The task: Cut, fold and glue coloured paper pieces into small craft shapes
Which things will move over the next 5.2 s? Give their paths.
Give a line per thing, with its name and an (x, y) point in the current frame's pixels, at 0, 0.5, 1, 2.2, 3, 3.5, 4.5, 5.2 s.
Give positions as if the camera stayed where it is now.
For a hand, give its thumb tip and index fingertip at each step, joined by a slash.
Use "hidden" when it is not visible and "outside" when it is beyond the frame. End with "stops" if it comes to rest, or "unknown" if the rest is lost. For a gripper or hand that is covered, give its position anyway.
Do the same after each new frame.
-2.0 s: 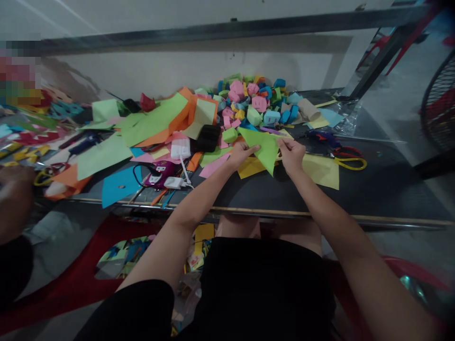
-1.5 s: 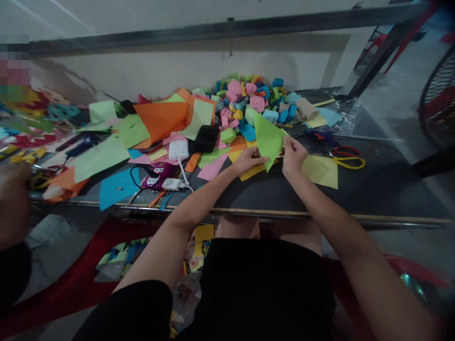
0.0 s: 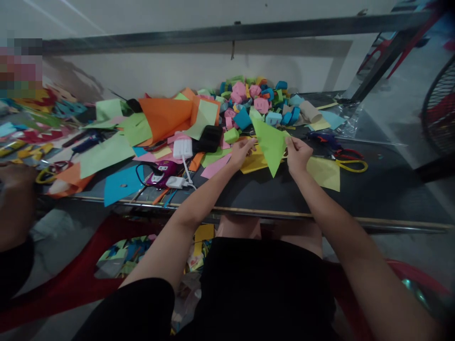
lime green folded paper sheet: (271, 143) (265, 147) (265, 145) (265, 145) (267, 141) (256, 134) (254, 134) (250, 127)
left hand: (259, 138)/(255, 148) (265, 146)/(254, 157) (263, 143)/(253, 154) unknown
right hand: (286, 136)/(283, 137) (280, 137)/(278, 139) (260, 158)/(265, 160) (261, 166)/(266, 164) (263, 161)/(266, 157) (260, 163)/(267, 164) (262, 164)/(267, 163) (264, 154)/(267, 157)

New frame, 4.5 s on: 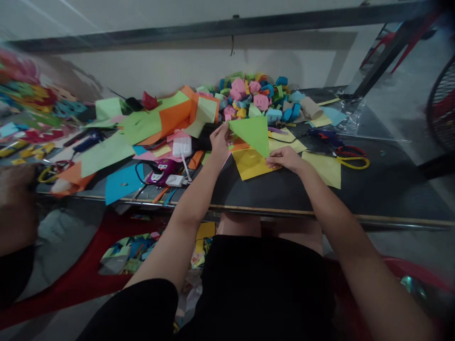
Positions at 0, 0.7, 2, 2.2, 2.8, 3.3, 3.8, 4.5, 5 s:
lime green folded paper sheet: (254, 132) (250, 124) (257, 123) (257, 122) (260, 127) (268, 130) (269, 139) stops
left hand: (228, 121)/(229, 123) (261, 140)/(253, 145) (226, 121)/(231, 128) (227, 122)/(233, 129) (246, 130)/(242, 133) (256, 135)/(252, 139) (263, 151)/(257, 151) stops
right hand: (262, 162)/(268, 161) (264, 152)/(267, 155) (277, 139)/(280, 142) (279, 137)/(281, 141) (286, 132)/(288, 138) (279, 136)/(281, 143) (264, 150)/(271, 152) (276, 134)/(276, 149) (288, 130)/(283, 149)

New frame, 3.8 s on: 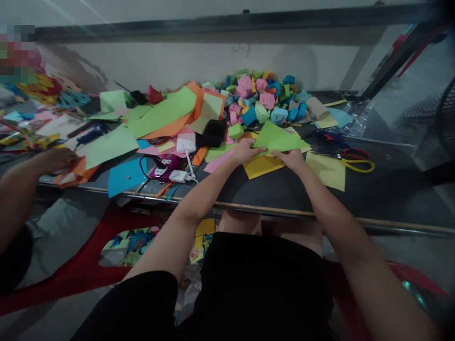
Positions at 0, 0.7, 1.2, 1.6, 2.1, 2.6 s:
right hand: (269, 149)/(276, 152) (282, 134)/(280, 148) (295, 130)/(288, 149) (297, 131)/(290, 149) (276, 142)/(279, 151) (303, 129)/(302, 132)

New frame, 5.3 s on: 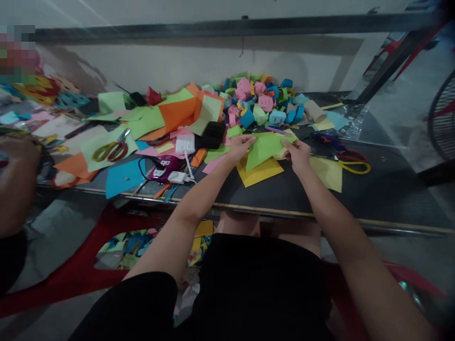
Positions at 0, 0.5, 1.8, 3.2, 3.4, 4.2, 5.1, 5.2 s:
lime green folded paper sheet: (264, 148) (262, 147) (266, 152) (258, 128) (248, 124) (279, 131) (268, 127) (266, 128)
left hand: (258, 136)/(252, 142) (257, 137)/(251, 142) (259, 139)/(257, 140) (260, 81)/(254, 93) (254, 72)/(252, 81) (265, 132)/(261, 136) (272, 135)/(272, 142) (267, 131)/(265, 141)
right hand: (280, 137)/(288, 146) (285, 135)/(288, 141) (286, 135)/(287, 144) (260, 164)/(265, 163) (270, 146)/(270, 150) (280, 140)/(280, 146) (273, 147)/(274, 137) (284, 139)/(286, 129)

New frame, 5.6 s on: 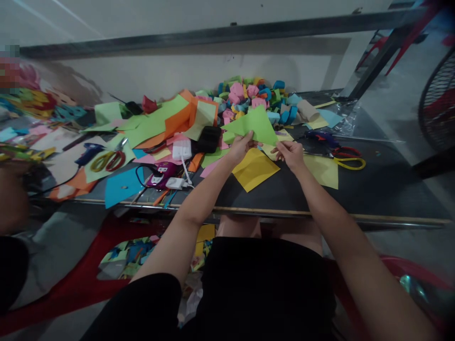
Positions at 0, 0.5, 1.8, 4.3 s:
lime green folded paper sheet: (255, 125) (258, 124) (259, 159) (271, 146)
left hand: (254, 125)/(256, 136) (234, 115)/(242, 123) (261, 141)/(257, 143) (264, 145)/(258, 146)
right hand: (279, 140)/(274, 148) (279, 137)/(276, 145) (271, 146)/(269, 151) (274, 141)/(274, 146)

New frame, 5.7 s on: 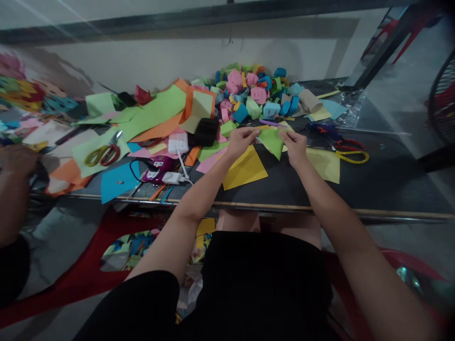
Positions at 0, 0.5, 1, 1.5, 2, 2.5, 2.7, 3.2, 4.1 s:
left hand: (261, 130)/(259, 134) (261, 129)/(261, 132) (255, 123)/(254, 127) (264, 145)/(265, 136) (268, 145)/(258, 151) (270, 149)/(260, 153) (269, 148)/(260, 153) (268, 147)/(259, 151) (267, 149)/(256, 154)
right hand: (279, 132)/(281, 142) (282, 127)/(279, 131) (270, 136)/(273, 143) (267, 140)/(271, 138) (281, 129)/(276, 129) (282, 130)/(278, 129) (283, 128)/(279, 130) stops

